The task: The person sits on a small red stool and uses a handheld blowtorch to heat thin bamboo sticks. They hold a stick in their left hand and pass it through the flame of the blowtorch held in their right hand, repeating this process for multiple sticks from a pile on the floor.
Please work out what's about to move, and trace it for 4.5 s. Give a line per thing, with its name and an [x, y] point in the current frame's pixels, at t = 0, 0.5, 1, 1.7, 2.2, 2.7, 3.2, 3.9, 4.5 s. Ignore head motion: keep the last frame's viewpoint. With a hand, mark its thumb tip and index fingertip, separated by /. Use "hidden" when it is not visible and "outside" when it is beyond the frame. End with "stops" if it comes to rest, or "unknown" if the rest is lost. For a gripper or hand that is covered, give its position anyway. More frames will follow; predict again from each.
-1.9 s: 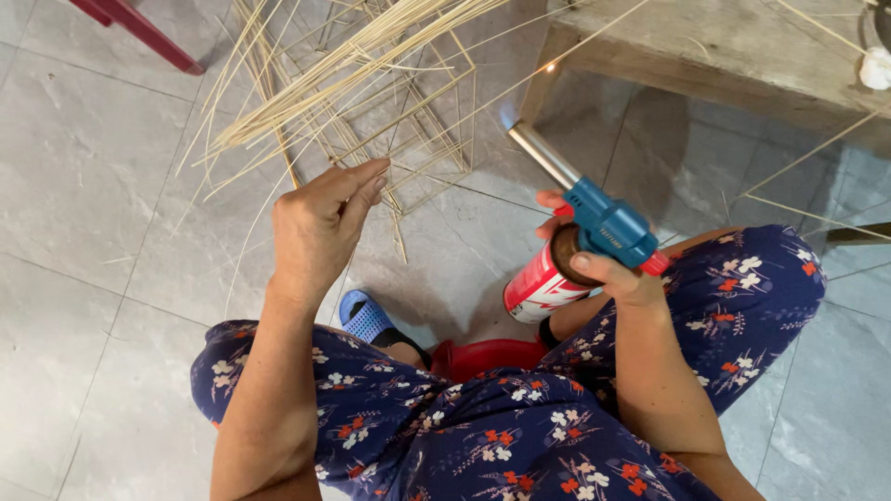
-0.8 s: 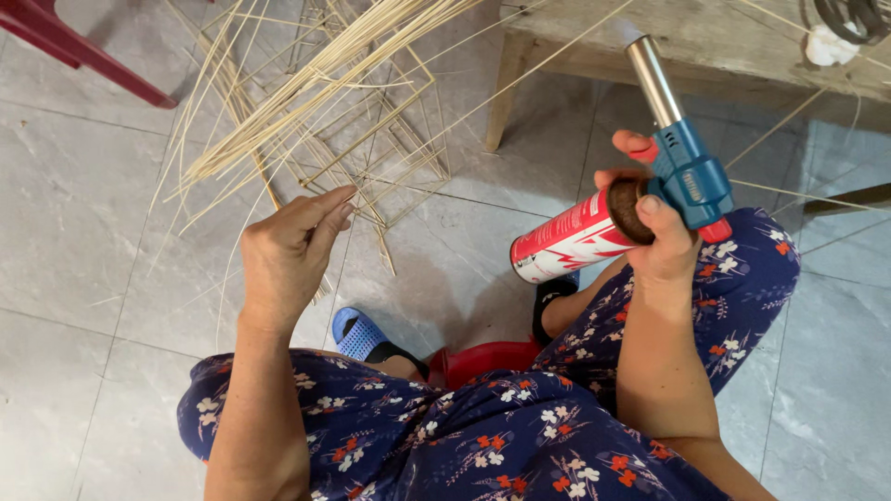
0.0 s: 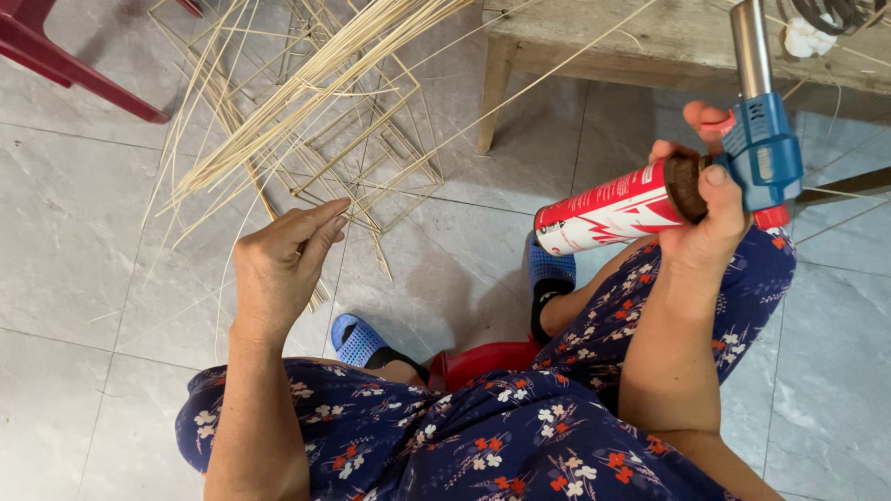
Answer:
blue blowtorch with red and white gas canister: [693, 181] [595, 224] [530, 256] [635, 199] [694, 181] [626, 212] [537, 257] [587, 233] [595, 233]
thin bamboo stick: [440, 146] [431, 143] [421, 141] [429, 145] [434, 151] [428, 147] [415, 142] [325, 121] [206, 61]
left hand: [341, 219]/[344, 202] [338, 220]/[337, 199] [337, 214]/[337, 200] [336, 219]/[337, 201] [335, 225]/[337, 206] [334, 220]/[337, 201] [331, 215]/[332, 200] [242, 177]/[239, 159] [182, 75]/[175, 74]
right hand: [710, 174]/[721, 127] [595, 236]/[578, 172] [535, 280]/[508, 229] [643, 199]/[644, 140] [710, 178]/[726, 121] [630, 221]/[617, 157] [539, 278]/[513, 227] [594, 238]/[579, 177] [602, 238]/[587, 181]

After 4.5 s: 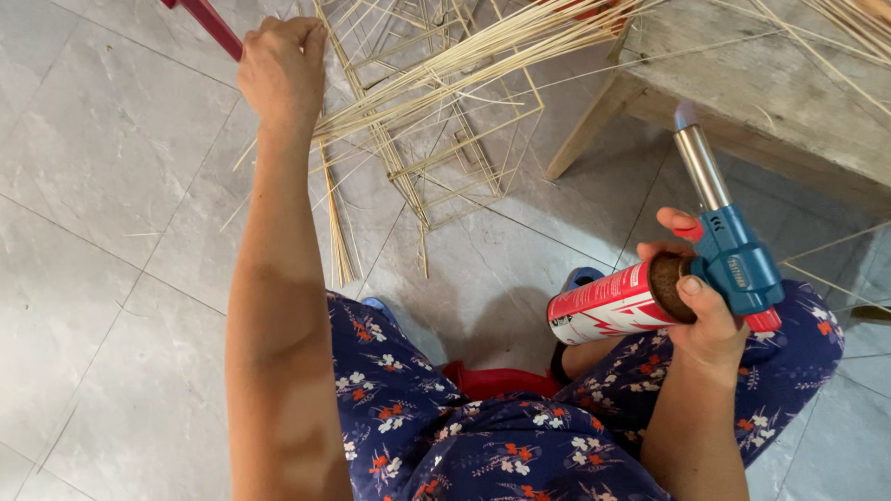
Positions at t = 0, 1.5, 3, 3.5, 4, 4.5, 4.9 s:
thin bamboo stick: hidden hidden [473, 108] [467, 141] [486, 147] [487, 114] [476, 102]
left hand: [323, 28]/[317, 26] [415, 132]/[400, 123] [417, 145]/[425, 134] [421, 159]/[430, 155] [437, 169]/[444, 155] [428, 136]/[427, 131] [415, 130]/[411, 127]

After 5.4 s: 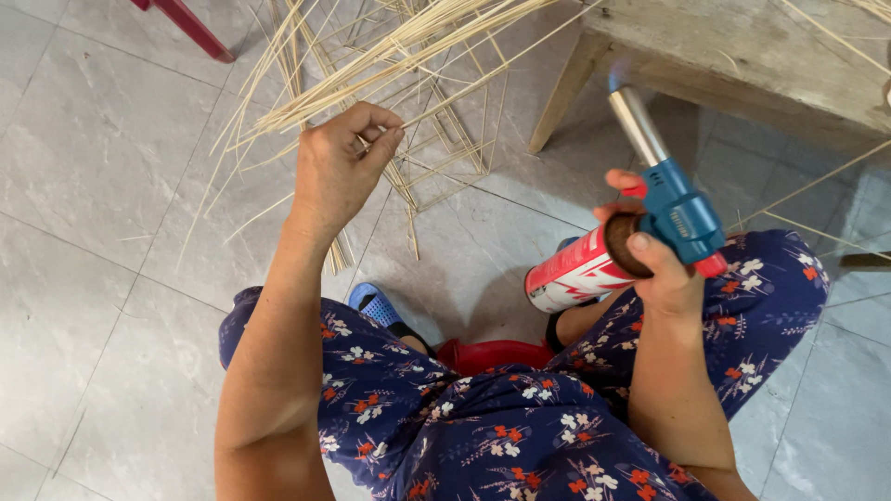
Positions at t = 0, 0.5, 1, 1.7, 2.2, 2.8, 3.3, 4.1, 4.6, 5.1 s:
blue blowtorch with red and white gas canister: [638, 234] [599, 240] [662, 219] [762, 205] [776, 203] [598, 225] [542, 182] [548, 181] [634, 115] [729, 60]
thin bamboo stick: [459, 93] [487, 107] [491, 108] [501, 113] [498, 115] [466, 81] [416, 61] [427, 71] [436, 52] [452, 65]
left hand: [397, 132]/[392, 126] [403, 147]/[401, 139] [398, 153]/[394, 145] [395, 158]/[392, 145] [393, 160]/[392, 148] [381, 132]/[376, 123] [347, 109]/[344, 107] [351, 117]/[349, 114] [352, 125]/[352, 121] [354, 133]/[356, 128]
right hand: [638, 240]/[636, 177] [594, 257]/[588, 193] [662, 226]/[665, 163] [772, 203]/[794, 147] [785, 198]/[801, 148] [591, 240]/[581, 180] [536, 207]/[512, 154] [536, 201]/[518, 148] [628, 120]/[625, 49] [736, 48]/outside

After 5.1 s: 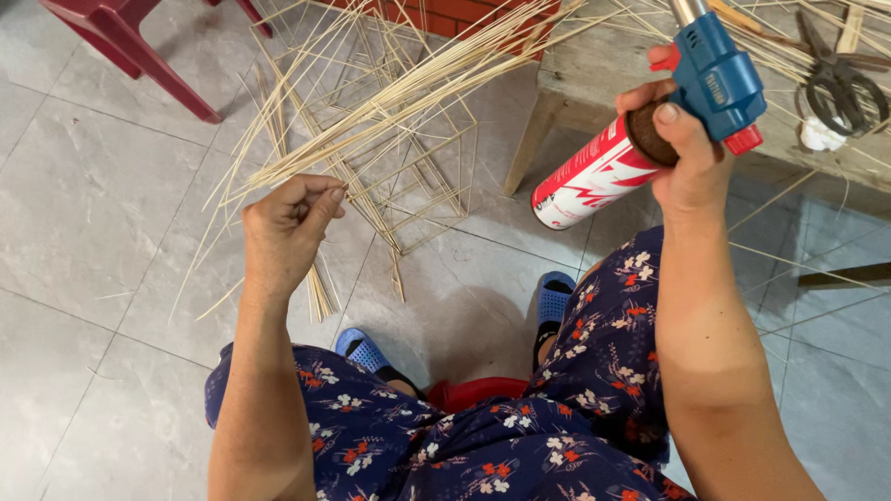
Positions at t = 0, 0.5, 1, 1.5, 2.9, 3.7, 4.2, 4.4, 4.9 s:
blue blowtorch with red and white gas canister: [663, 122] [678, 119] [533, 217] [538, 203] [532, 196] [543, 179] [505, 215] [512, 203] [577, 160]
thin bamboo stick: [425, 128] [422, 130] [407, 132] [397, 122] [370, 133] [418, 161] [381, 109] [387, 108] [400, 112]
left hand: [337, 190]/[338, 185] [339, 190]/[339, 187] [335, 178]/[337, 175] [339, 177]/[339, 174] [352, 134]/[351, 132] [389, 176]/[381, 157] [321, 156]/[320, 145] [326, 160]/[325, 150] [329, 177]/[327, 165]
right hand: [666, 114]/[661, 65] [684, 109]/[681, 62] [524, 231]/[505, 182] [530, 211]/[517, 166] [533, 211]/[504, 148] [542, 187]/[519, 127] [502, 233]/[477, 185] [509, 218]/[484, 169] [575, 167]/[563, 101]

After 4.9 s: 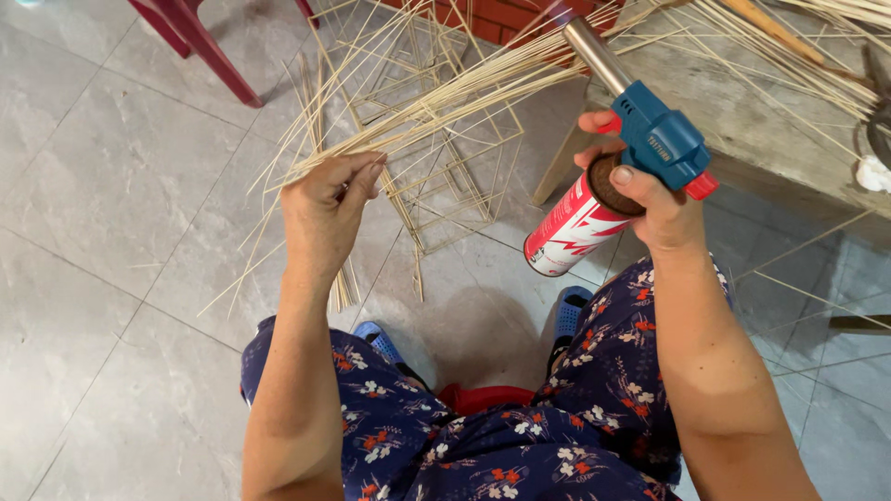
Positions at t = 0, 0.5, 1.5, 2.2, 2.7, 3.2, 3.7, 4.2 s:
blue blowtorch with red and white gas canister: [624, 170] [679, 151] [662, 157] [595, 187] [645, 155] [660, 150] [547, 230] [597, 184]
thin bamboo stick: [452, 109] [458, 118] [438, 117] [440, 118] [445, 119] [445, 120] [432, 126] [426, 124]
right hand: [623, 176]/[615, 111] [682, 150]/[674, 99] [664, 155]/[666, 95] [586, 197]/[574, 136] [643, 158]/[637, 102] [660, 143]/[659, 90] [543, 249]/[519, 205] [591, 188]/[586, 128]

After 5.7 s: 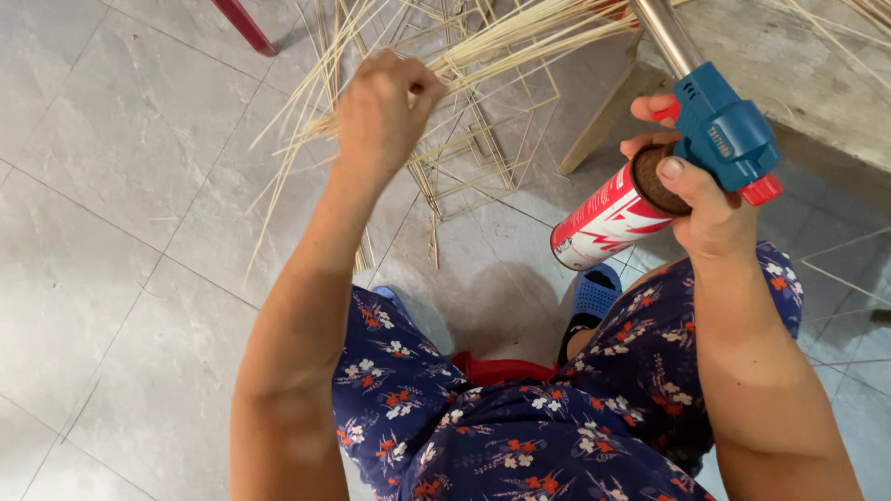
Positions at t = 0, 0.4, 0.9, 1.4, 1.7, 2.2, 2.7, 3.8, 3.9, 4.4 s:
blue blowtorch with red and white gas canister: [674, 167] [678, 171] [685, 170] [690, 173] [689, 173] [693, 172] [690, 171] [709, 170] [701, 166] [710, 167]
thin bamboo stick: [466, 67] [449, 84] [360, 4] outside outside hidden hidden hidden hidden hidden
left hand: [440, 88]/[426, 89] [468, 130]/[452, 114] [353, 11]/outside [344, 3]/[339, 6] outside outside [478, 107]/[460, 94] [439, 102]/[449, 99] [446, 100]/[453, 102] [497, 159]/[478, 109]
right hand: [670, 168]/[669, 111] [674, 169]/[675, 117] [689, 174]/[687, 112] [687, 176]/[688, 107] [686, 177]/[689, 108] [688, 176]/[689, 109] [686, 174]/[687, 110] [712, 166]/[715, 111] [702, 164]/[704, 111] [711, 168]/[711, 116]

